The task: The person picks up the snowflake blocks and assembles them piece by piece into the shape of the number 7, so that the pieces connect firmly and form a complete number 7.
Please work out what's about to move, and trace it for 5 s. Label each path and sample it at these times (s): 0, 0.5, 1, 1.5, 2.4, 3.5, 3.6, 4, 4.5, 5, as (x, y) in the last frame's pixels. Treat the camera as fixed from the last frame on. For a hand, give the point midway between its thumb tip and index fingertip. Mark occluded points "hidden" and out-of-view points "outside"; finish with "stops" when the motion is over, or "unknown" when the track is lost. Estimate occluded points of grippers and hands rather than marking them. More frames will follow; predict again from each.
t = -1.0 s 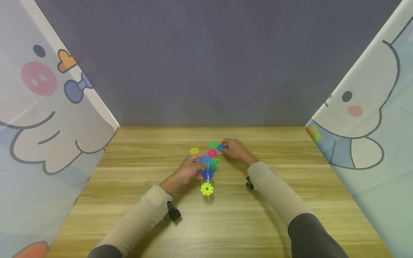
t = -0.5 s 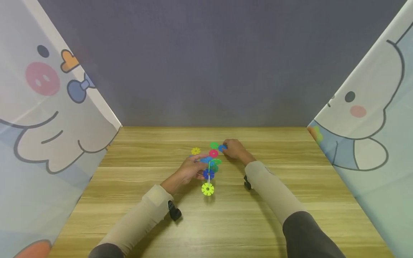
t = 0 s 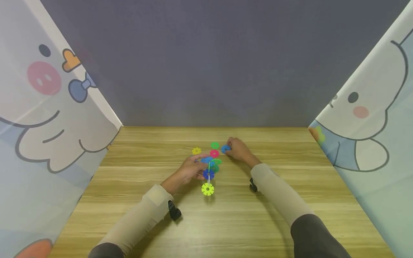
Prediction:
blue snowflake block: (226, 149) (226, 155) (228, 160) (228, 160) (227, 161) (227, 161) (227, 161) (224, 162) stops
right hand: (226, 150) (227, 154) (228, 159) (228, 159) (227, 160) (226, 160) (226, 160) (229, 152) (236, 147) (237, 146)

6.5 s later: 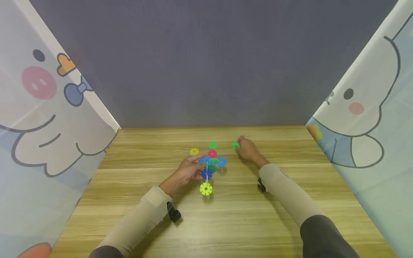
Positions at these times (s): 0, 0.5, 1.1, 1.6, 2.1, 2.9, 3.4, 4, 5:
green snowflake block: (236, 145) (234, 147) (231, 151) (230, 156) (229, 157) (227, 158) (228, 157) (229, 158) (223, 160)
right hand: (238, 146) (236, 146) (231, 154) (231, 160) (229, 161) (229, 162) (228, 162) (228, 163) (224, 166)

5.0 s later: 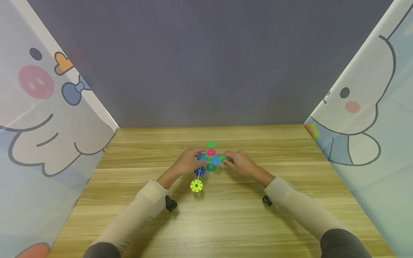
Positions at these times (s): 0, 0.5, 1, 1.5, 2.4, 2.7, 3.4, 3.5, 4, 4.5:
multicolored snowflake block assembly: (200, 171) (197, 176) (195, 178) (188, 182) (186, 188) (186, 188) (187, 186) stops
blue snowflake block: (216, 160) (213, 163) (211, 165) (204, 170) (202, 176) (202, 176) (202, 174) (202, 173) (202, 171) (203, 169)
green snowflake block: (222, 158) (218, 161) (217, 163) (211, 168) (209, 175) (209, 175) (209, 173) (209, 172) (209, 170) (210, 168)
left hand: (206, 158) (213, 165) (211, 168) (205, 173) (203, 179) (203, 179) (203, 177) (203, 177) (203, 174) (204, 173)
right hand: (222, 164) (218, 167) (215, 168) (219, 166) (211, 168) (211, 168) (216, 163) (216, 163) (217, 166) (217, 169)

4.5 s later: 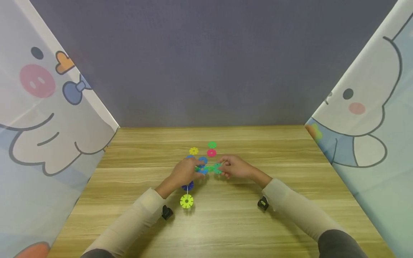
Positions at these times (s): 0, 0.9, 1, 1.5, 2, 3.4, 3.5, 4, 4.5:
pink snowflake block: (212, 153) (212, 153) (212, 153) (212, 153) (212, 153) (211, 152) (211, 152) (213, 155) (217, 160)
right hand: (217, 169) (215, 169) (214, 169) (214, 167) (215, 158) (208, 154) (207, 155) (211, 156) (215, 158)

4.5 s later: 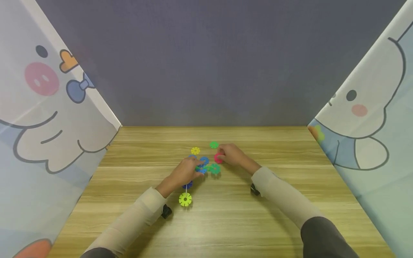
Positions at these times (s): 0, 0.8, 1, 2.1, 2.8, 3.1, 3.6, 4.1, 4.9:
left hand: (203, 171) (202, 170) (202, 170) (202, 168) (202, 169) (201, 169) (206, 167) (212, 170) (209, 171)
right hand: (217, 158) (222, 166) (223, 168) (221, 165) (220, 166) stops

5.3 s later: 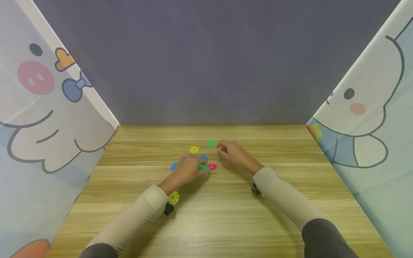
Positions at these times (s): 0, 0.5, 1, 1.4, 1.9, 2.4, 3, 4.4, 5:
green snowflake block: (213, 144) (212, 144) (212, 144) (213, 144) (216, 145) (218, 153) (218, 161) (216, 164) (214, 170)
right hand: (217, 151) (213, 145) (212, 144) (213, 146) (216, 143) (217, 152) (219, 160) (216, 164) (214, 169)

